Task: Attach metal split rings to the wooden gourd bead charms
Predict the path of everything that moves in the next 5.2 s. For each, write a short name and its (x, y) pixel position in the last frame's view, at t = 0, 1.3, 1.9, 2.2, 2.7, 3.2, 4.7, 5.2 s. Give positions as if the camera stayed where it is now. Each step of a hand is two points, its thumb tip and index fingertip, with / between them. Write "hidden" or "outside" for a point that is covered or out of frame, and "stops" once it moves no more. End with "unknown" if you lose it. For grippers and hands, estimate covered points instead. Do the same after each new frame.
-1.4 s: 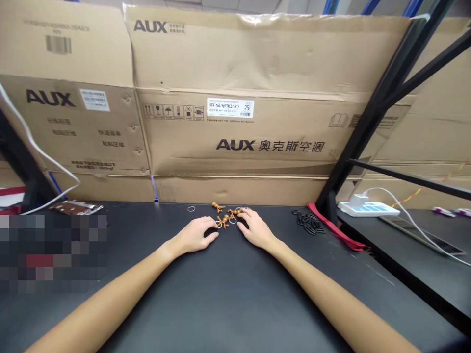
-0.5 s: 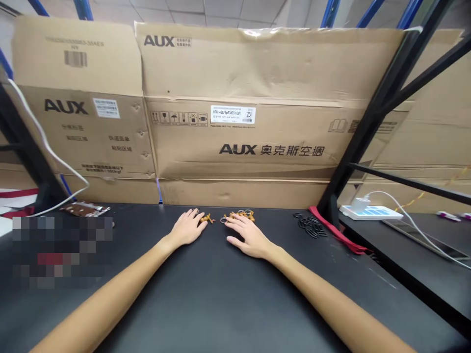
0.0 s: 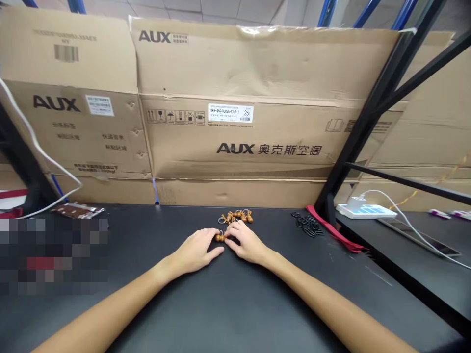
wooden gourd bead charm: (219, 237) (226, 235) (225, 236) (224, 235) (222, 239) (226, 240) (230, 238) (227, 235)
metal split ring: hidden (214, 235) (219, 240) (220, 241) (221, 241) stops
left hand: (222, 249)/(223, 236) (212, 233)/(211, 240) (217, 233)/(216, 241) (219, 234)/(218, 244) (219, 238)/(218, 247) (218, 237)/(218, 244) (224, 242)/(223, 246) (222, 237)/(224, 243)
right hand: (226, 241)/(224, 240) (229, 234)/(228, 240) (226, 239)/(225, 242) (225, 238)/(223, 243) (224, 237)/(227, 247) (228, 230)/(233, 246) (229, 226)/(227, 234) (227, 238)/(228, 234)

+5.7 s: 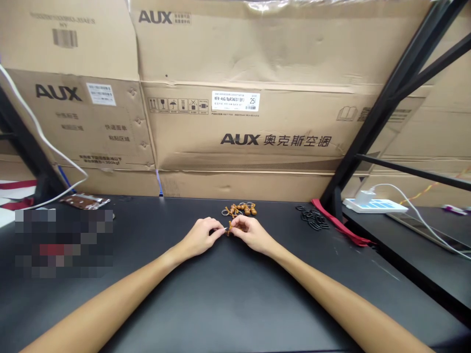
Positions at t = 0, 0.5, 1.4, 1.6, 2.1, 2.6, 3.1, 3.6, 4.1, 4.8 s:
right hand: (231, 229)/(232, 230) (230, 230)/(233, 231) (230, 230)/(230, 232) (230, 231)/(228, 233) (230, 233)/(228, 236) (231, 232)/(229, 236) (231, 232)/(228, 233) (229, 237)/(226, 237) (231, 232)/(229, 234) (229, 235)/(225, 238)

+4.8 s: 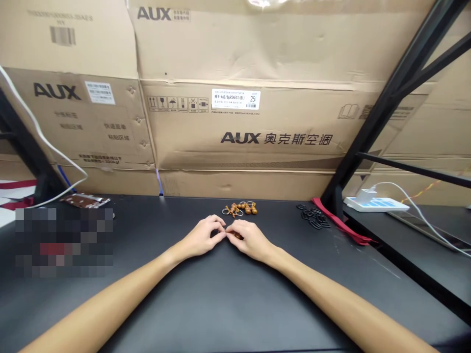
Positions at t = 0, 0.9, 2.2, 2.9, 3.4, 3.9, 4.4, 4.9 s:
wooden gourd bead charm: (236, 234) (238, 231) (239, 231) (236, 226) (238, 213) (237, 208) stops
metal split ring: (225, 231) (227, 230) (227, 230) (225, 228) (229, 213) stops
left hand: (226, 233)/(225, 238) (227, 235)/(226, 239) (226, 233)/(226, 237) (224, 231)/(223, 233) (224, 235)/(226, 227) (221, 234)/(221, 220) stops
right hand: (229, 234)/(226, 237) (232, 230)/(230, 232) (232, 232)/(231, 233) (232, 227)/(232, 223) (232, 228)/(233, 220) (226, 238)/(227, 219) (227, 244)/(223, 223) (228, 245)/(224, 224)

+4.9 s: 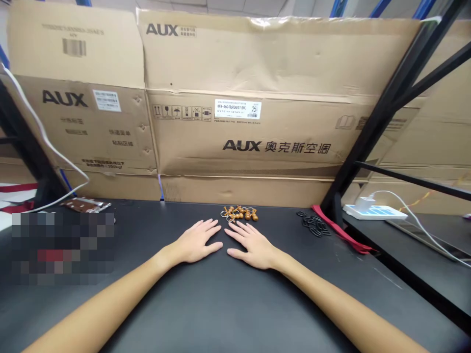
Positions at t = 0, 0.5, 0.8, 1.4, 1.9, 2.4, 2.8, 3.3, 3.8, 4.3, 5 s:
wooden gourd bead charm: (238, 215) (238, 215) (238, 215) (238, 215) (235, 237) (233, 238) (233, 239) (235, 238) (232, 245) (231, 252) (226, 251)
metal split ring: (230, 219) (230, 219) (230, 219) (230, 219) (229, 228) (228, 237) (228, 239) (230, 238) (228, 241) hidden hidden

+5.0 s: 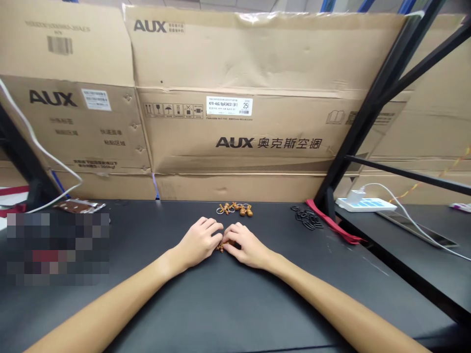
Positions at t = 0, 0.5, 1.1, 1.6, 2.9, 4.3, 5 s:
wooden gourd bead charm: (220, 247) (221, 246) (221, 247) (221, 248) (233, 230) hidden hidden
metal split ring: hidden hidden (221, 240) (219, 240) (201, 220) (192, 221) (192, 221)
wooden gourd bead charm: (225, 208) (225, 208) (225, 208) (225, 208) (225, 208) (228, 238) (226, 238)
metal split ring: (219, 211) (219, 211) (219, 211) (219, 211) (219, 211) (221, 238) (221, 238)
left hand: (220, 238)/(219, 242) (219, 238)/(221, 241) (217, 235)/(221, 239) (216, 235)/(214, 241) (200, 219)/(204, 217) (222, 243)/(219, 246) (222, 239)/(222, 243)
right hand: (225, 245)/(225, 247) (225, 246)/(223, 248) (225, 246)/(222, 247) (225, 246)/(221, 248) (236, 228)/(233, 227) (229, 238)/(228, 240) (231, 236)/(226, 237)

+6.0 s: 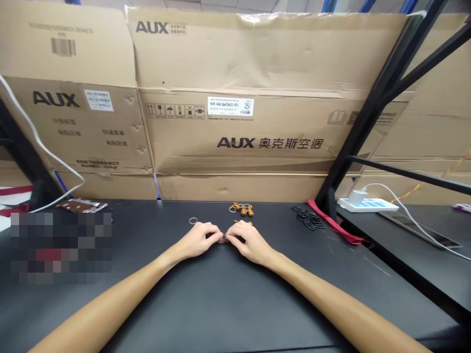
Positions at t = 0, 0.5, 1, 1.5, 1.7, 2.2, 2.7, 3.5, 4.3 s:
metal split ring: (222, 238) (220, 237) (222, 237) hidden hidden hidden hidden (224, 237) (208, 228)
left hand: (222, 235)/(222, 243) (220, 232)/(225, 234) (221, 233)/(221, 239) (221, 237)/(220, 239) (221, 237)/(220, 238) (221, 238)/(221, 240) (221, 234)/(221, 235) (221, 235)/(223, 236) (206, 224)/(205, 226)
right hand: (228, 236)/(226, 242) (226, 243)/(224, 243) (226, 244)/(223, 243) (226, 243)/(226, 245) (226, 245)/(225, 245) (225, 244)/(227, 245) (226, 243)/(224, 243) (228, 241)/(225, 242) (235, 232)/(231, 232)

